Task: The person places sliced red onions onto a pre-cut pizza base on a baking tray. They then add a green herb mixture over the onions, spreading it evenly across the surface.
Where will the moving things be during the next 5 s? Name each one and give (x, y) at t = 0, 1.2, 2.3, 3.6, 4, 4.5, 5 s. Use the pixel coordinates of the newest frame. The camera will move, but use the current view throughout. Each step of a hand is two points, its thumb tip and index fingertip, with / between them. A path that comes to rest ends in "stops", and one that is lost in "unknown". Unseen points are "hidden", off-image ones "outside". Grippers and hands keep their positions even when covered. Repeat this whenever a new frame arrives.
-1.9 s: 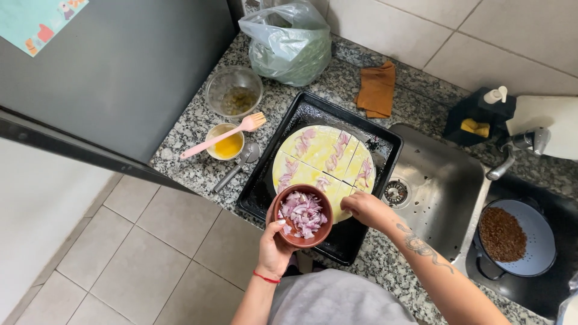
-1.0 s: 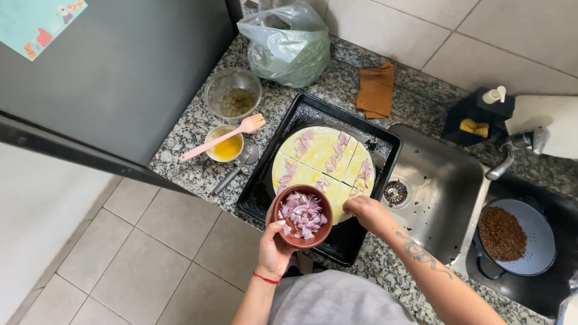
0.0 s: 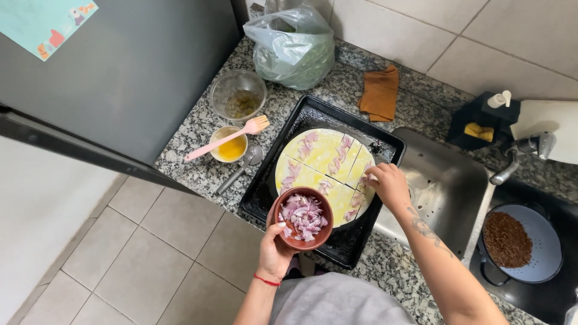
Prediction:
terracotta bowl of sliced red onion: (303, 218) (295, 219) (272, 222) (270, 223) (263, 226) (263, 228) (262, 231)
left hand: (283, 225)/(281, 203) (275, 226)/(275, 207) (250, 232)/(256, 215) (248, 233)/(254, 216) (241, 236)/(246, 221) (242, 239)/(247, 223) (242, 243)/(245, 225)
right hand: (369, 181)/(366, 175) (334, 197)/(331, 193) (360, 196)/(360, 193) (344, 157)/(342, 152) (351, 140)/(352, 147) (353, 136)/(350, 136) (344, 147)/(343, 144)

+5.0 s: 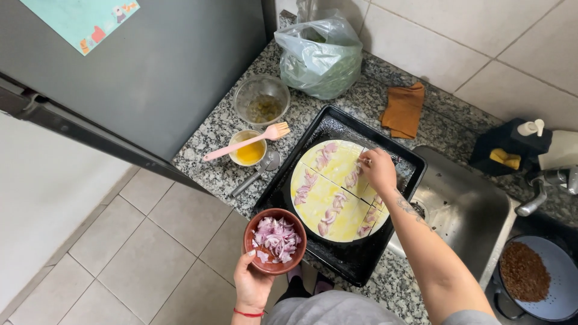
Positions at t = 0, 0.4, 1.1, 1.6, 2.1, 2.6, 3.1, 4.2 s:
terracotta bowl of sliced red onion: (275, 241) (276, 243) (325, 243) (447, 291) outside outside outside outside
left hand: (254, 251)/(258, 233) (253, 253)/(257, 235) (304, 244)/(307, 222) (428, 271)/(442, 264) outside outside outside outside
right hand: (362, 162)/(361, 159) (371, 167)/(361, 159) (373, 226)/(370, 218) (477, 322)/(475, 303) outside outside outside outside

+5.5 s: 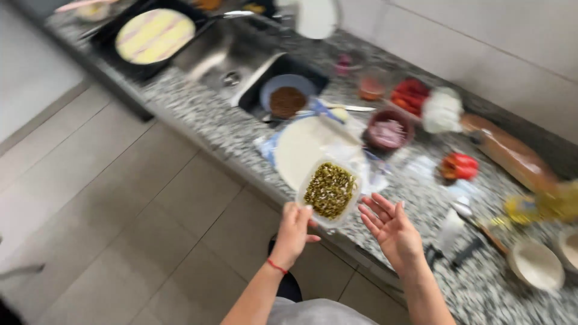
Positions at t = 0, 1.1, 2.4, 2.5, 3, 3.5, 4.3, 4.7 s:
square plastic tub of green herb mixture: (330, 190) (87, 79) outside outside outside outside outside outside
left hand: (309, 206)/(313, 212) (77, 93)/(85, 98) outside/(59, 4) (60, 1)/(63, 6) outside/(53, 5) outside/(35, 5) (31, 0)/(28, 6) (32, 2)/(29, 7)
right hand: (402, 201)/(373, 197) (91, 88)/(89, 88) outside outside outside outside (131, 3)/(131, 5) (134, 8)/(132, 10)

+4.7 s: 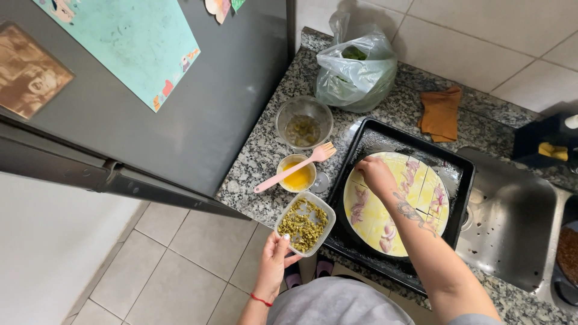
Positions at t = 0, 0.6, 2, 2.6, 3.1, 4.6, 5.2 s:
right hand: (366, 171)/(357, 171) (357, 172)/(355, 172) (355, 196)/(347, 195) (352, 208)/(343, 204) (356, 212)/(342, 208) (349, 204)/(349, 203) (344, 214)/(346, 212)

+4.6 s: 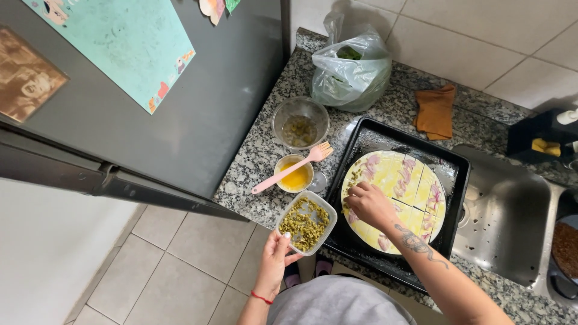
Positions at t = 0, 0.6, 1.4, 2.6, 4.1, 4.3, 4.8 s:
square plastic tub of green herb mixture: (306, 223) (308, 223) (309, 224) (306, 224) (318, 216) (321, 217) (335, 227)
left hand: (287, 235)/(285, 244) (288, 235)/(285, 245) (290, 235)/(291, 241) (287, 236)/(287, 243) (302, 227)/(302, 230) (301, 229)/(302, 235) (317, 235)/(309, 243)
right hand: (346, 204)/(346, 203) (341, 213)/(343, 211) (365, 189)/(363, 185) (361, 189)/(367, 183) (325, 231)/(311, 207) (324, 232)/(311, 221) (335, 234)/(331, 233)

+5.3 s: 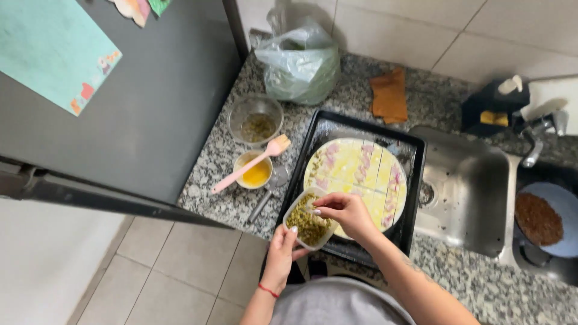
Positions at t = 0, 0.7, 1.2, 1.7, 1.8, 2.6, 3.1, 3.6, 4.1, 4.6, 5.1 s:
square plastic tub of green herb mixture: (312, 218) (287, 238) (289, 240) (293, 239) (294, 238) (297, 234) (313, 198) (314, 195) (299, 215) (292, 224) (293, 224)
left hand: (294, 229)/(293, 237) (272, 256)/(275, 265) (274, 257)/(276, 269) (278, 255)/(281, 265) (280, 256)/(281, 266) (282, 251)/(285, 258) (300, 212)/(300, 221) (302, 208)/(301, 219) (285, 230)/(286, 241) (278, 240)/(279, 251) (278, 241)/(279, 252)
right hand: (315, 211)/(315, 206) (347, 143)/(345, 140) (346, 146)/(341, 145) (346, 152)/(337, 152) (345, 154)/(337, 153) (343, 166)/(327, 164) (314, 220)/(304, 202) (318, 204)/(316, 201) (338, 172)/(334, 172) stops

